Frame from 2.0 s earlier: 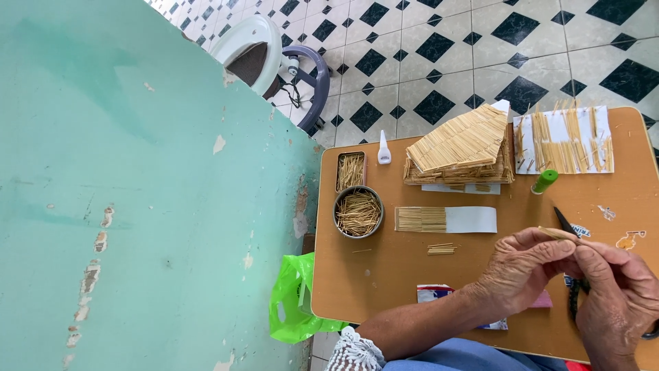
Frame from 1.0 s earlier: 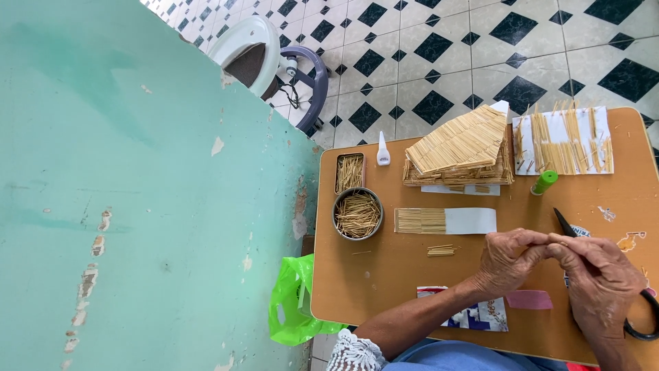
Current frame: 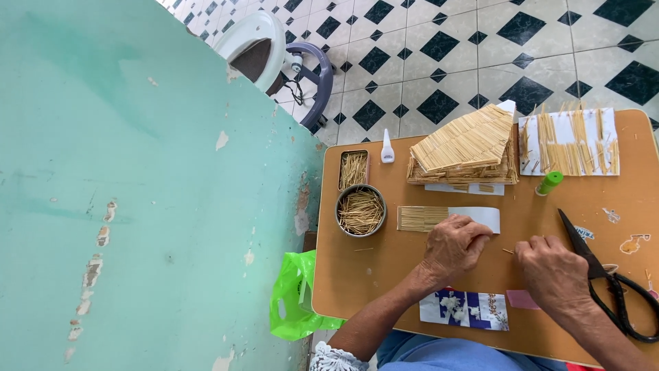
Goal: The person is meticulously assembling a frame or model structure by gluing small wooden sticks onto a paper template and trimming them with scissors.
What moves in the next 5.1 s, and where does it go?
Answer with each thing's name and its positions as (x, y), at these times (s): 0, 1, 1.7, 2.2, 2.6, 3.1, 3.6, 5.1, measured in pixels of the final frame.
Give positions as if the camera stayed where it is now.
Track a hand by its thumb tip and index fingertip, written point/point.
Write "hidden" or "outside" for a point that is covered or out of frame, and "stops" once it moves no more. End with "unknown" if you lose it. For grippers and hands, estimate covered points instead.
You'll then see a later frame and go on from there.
left hand: (488, 235)/(490, 233) (531, 244)/(523, 249) (543, 260)/(545, 252) (530, 255)/(536, 251) (542, 259)/(541, 254) (545, 248)/(539, 243) (551, 246)/(542, 243) (551, 245)/(545, 242)
right hand: (542, 257)/(531, 259) (535, 254)/(541, 251) (543, 257)/(545, 249) (537, 260)/(537, 254) (542, 259)/(542, 254) (541, 248)/(542, 245) (547, 248)/(545, 244) (548, 247)/(550, 243)

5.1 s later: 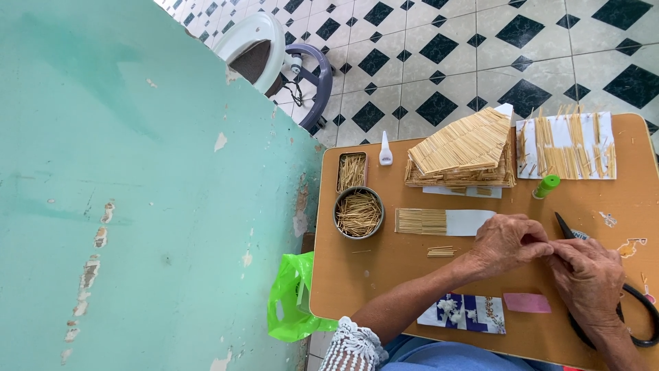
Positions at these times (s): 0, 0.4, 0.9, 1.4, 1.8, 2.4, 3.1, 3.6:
small bundle of wooden sticks: hidden hidden hidden hidden (559, 240) (554, 243) (560, 233) (580, 233)
left hand: (550, 247)/(543, 245) (553, 246)/(548, 245) (551, 247)/(548, 245) (545, 235)/(544, 233) (530, 232)/(539, 230) (532, 252)/(549, 253) (550, 257)/(553, 245) (568, 249)/(571, 237)
right hand: (547, 249)/(549, 246) (549, 250)/(550, 247) (549, 250)/(550, 247) (550, 249)/(548, 244) (550, 247)/(553, 240) (552, 240)/(549, 237) (558, 238)/(556, 235) (574, 237)/(575, 220)

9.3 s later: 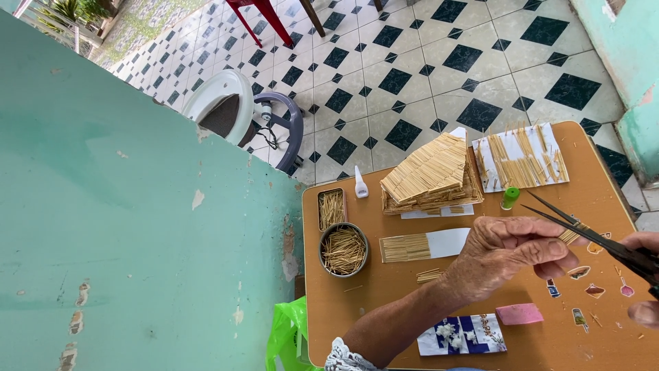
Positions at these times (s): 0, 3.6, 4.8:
black scissors: hidden (632, 255) (657, 272)
small bundle of wooden sticks: (571, 234) (587, 236) (620, 244)
left hand: (555, 253)/(570, 236) (572, 254)/(583, 242) (601, 252)/(613, 244)

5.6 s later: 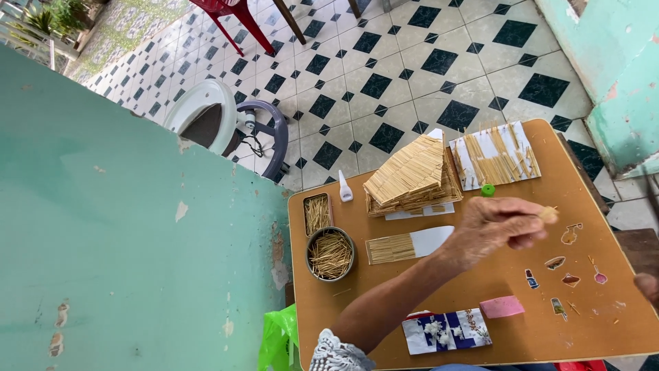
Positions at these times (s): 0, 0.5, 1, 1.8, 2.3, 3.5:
black scissors: (599, 256) (535, 268) (536, 263) (528, 265) stops
small bundle of wooden sticks: (549, 215) (420, 246) (417, 258) (414, 274) stops
left hand: (535, 223)/(547, 216) (419, 251)/(423, 244) (407, 272)/(408, 270) stops

